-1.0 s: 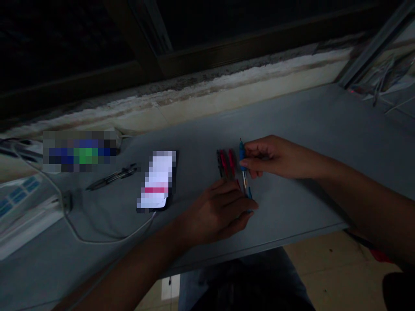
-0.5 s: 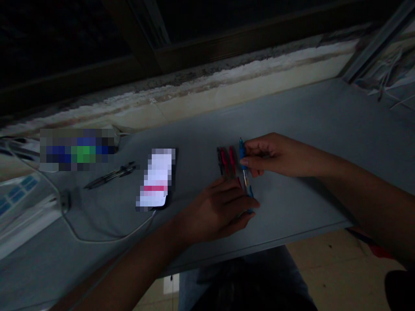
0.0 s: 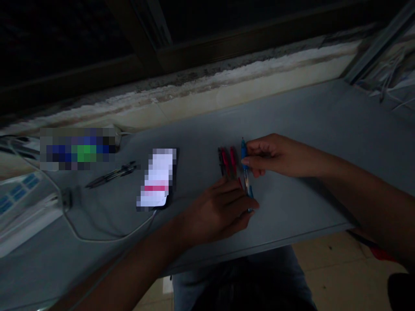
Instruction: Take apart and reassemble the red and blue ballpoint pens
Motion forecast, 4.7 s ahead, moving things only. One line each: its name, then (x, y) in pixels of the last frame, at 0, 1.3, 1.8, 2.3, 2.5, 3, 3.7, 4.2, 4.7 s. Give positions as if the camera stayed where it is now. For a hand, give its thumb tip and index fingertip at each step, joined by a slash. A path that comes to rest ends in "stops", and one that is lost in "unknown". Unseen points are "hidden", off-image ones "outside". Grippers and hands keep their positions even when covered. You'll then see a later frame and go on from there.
blue ballpoint pen: (247, 176) (251, 180) (253, 172) (250, 167) (250, 172) (268, 168) (271, 151) stops
red ballpoint pen: (237, 172) (237, 172) (237, 172) (237, 172) (237, 172) (237, 172) (236, 176) (244, 170) (247, 170)
left hand: (252, 211)/(256, 211) (262, 225)/(265, 197) (261, 216)/(264, 183) (258, 211)/(259, 201) (260, 216)/(263, 202) (247, 195)/(248, 179) (236, 183)/(240, 173) (236, 184)/(240, 182) (235, 187)/(236, 183)
right hand: (239, 168)/(251, 170) (240, 165)/(251, 170) (241, 150)/(258, 159) (242, 154)/(257, 163) (243, 158)/(256, 166) (253, 153)/(269, 157) (241, 174)/(239, 175) (240, 181)/(243, 178) (243, 175)/(236, 160)

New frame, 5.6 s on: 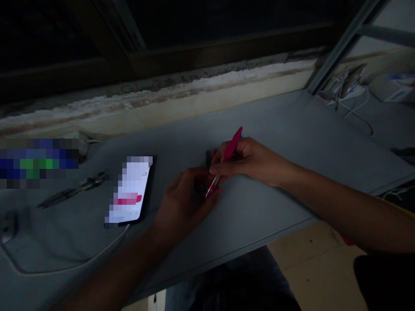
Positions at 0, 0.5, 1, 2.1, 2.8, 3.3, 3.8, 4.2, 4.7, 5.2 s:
red ballpoint pen: (223, 163) (229, 165) (228, 171) (217, 160) (220, 147) (215, 160) (217, 159) (212, 162) (210, 166) (222, 168)
left hand: (215, 192)/(209, 176) (208, 187)/(210, 179) (205, 184)/(208, 204) (197, 174)/(205, 187) (199, 174)/(206, 183) (204, 177)/(209, 175) (202, 174)/(206, 170) (199, 174)/(207, 176) (199, 176)/(207, 175) (211, 183)/(220, 186)
right hand: (210, 178)/(223, 170) (208, 154)/(240, 183) (215, 173)/(244, 177) (225, 153)/(227, 144) (233, 123)/(237, 115) (222, 152)/(224, 145) (226, 131)/(240, 150) (224, 147)/(228, 148) (222, 153)/(241, 166) (219, 136)/(243, 155)

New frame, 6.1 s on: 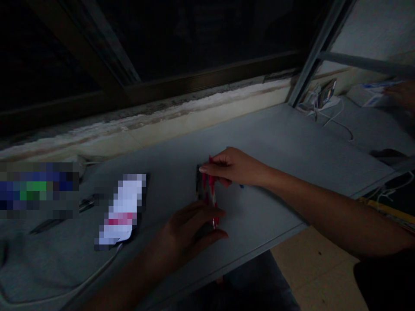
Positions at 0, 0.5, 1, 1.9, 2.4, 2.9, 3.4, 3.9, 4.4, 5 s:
red ballpoint pen: (213, 194) (209, 196) (212, 199) (235, 178) (233, 183) stops
red ballpoint pen: (204, 190) (204, 190) (204, 190) (206, 190) (190, 181) (209, 179) (203, 178) (199, 179) (196, 175) (201, 171)
left hand: (223, 233)/(222, 216) (223, 234)/(222, 222) (228, 251)/(224, 206) (205, 203)/(199, 206) (194, 193)/(193, 203) (203, 199)/(202, 198) (193, 193)/(198, 204) (188, 189)/(196, 195) (186, 187)/(196, 193) (189, 191)/(198, 193)
right hand: (197, 172)/(216, 183) (193, 173)/(210, 186) (195, 179)/(213, 186) (216, 164)/(234, 169) (207, 180)/(222, 175) (194, 164)/(227, 175) (203, 177)/(217, 176) (208, 167)/(214, 165) (206, 155)/(210, 151) (216, 143)/(217, 139)

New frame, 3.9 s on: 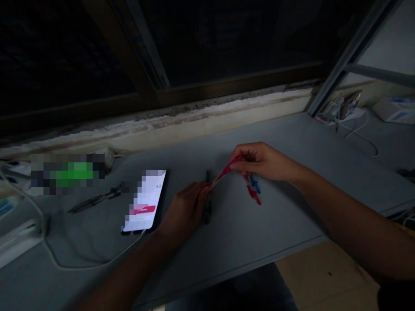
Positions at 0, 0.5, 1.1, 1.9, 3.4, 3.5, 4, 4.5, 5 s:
red ballpoint pen: (218, 179) (216, 175) (220, 171) (224, 169) (218, 184) (219, 183) (229, 191) (233, 200) (234, 200)
left hand: (207, 187)/(213, 193) (206, 185)/(213, 192) (208, 188)/(215, 192) (210, 189)/(215, 190) (212, 192)/(215, 191) (212, 194)/(213, 190) (228, 218)/(229, 200) (240, 239)/(233, 233) (241, 243)/(234, 240)
right hand: (229, 168)/(233, 167) (229, 157)/(230, 153) (238, 146)/(239, 142) (237, 142)/(239, 139) (227, 174)/(234, 173) (225, 169)/(241, 179) (224, 163)/(245, 173) (221, 175)/(240, 182) (221, 178)/(238, 182)

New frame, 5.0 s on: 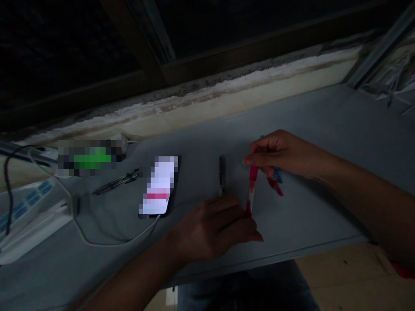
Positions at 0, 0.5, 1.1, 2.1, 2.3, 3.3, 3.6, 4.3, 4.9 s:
red ballpoint pen: (251, 190) (247, 185) (245, 184) (257, 173) stops
black ballpoint pen: (222, 182) (222, 182) (222, 182) (224, 166) (252, 173) (241, 164) (241, 169) (242, 161) (246, 154)
right hand: (237, 164)/(256, 170) (236, 168)/(250, 170) (235, 166)/(252, 168) (234, 174)/(261, 177) (237, 156)/(266, 174) (245, 156)/(251, 152) (243, 146)/(256, 147) (248, 149)/(248, 141) (258, 124)/(253, 112)

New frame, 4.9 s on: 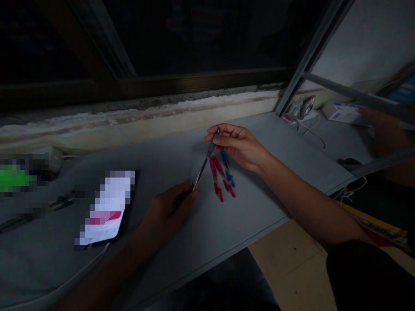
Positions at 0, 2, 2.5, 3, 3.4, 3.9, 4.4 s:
right hand: (211, 141)/(208, 132) (196, 166)/(206, 158) (195, 168)/(206, 159) (199, 170)/(207, 158) (206, 179)/(206, 164) (208, 157)/(219, 155) (210, 152)/(215, 153)

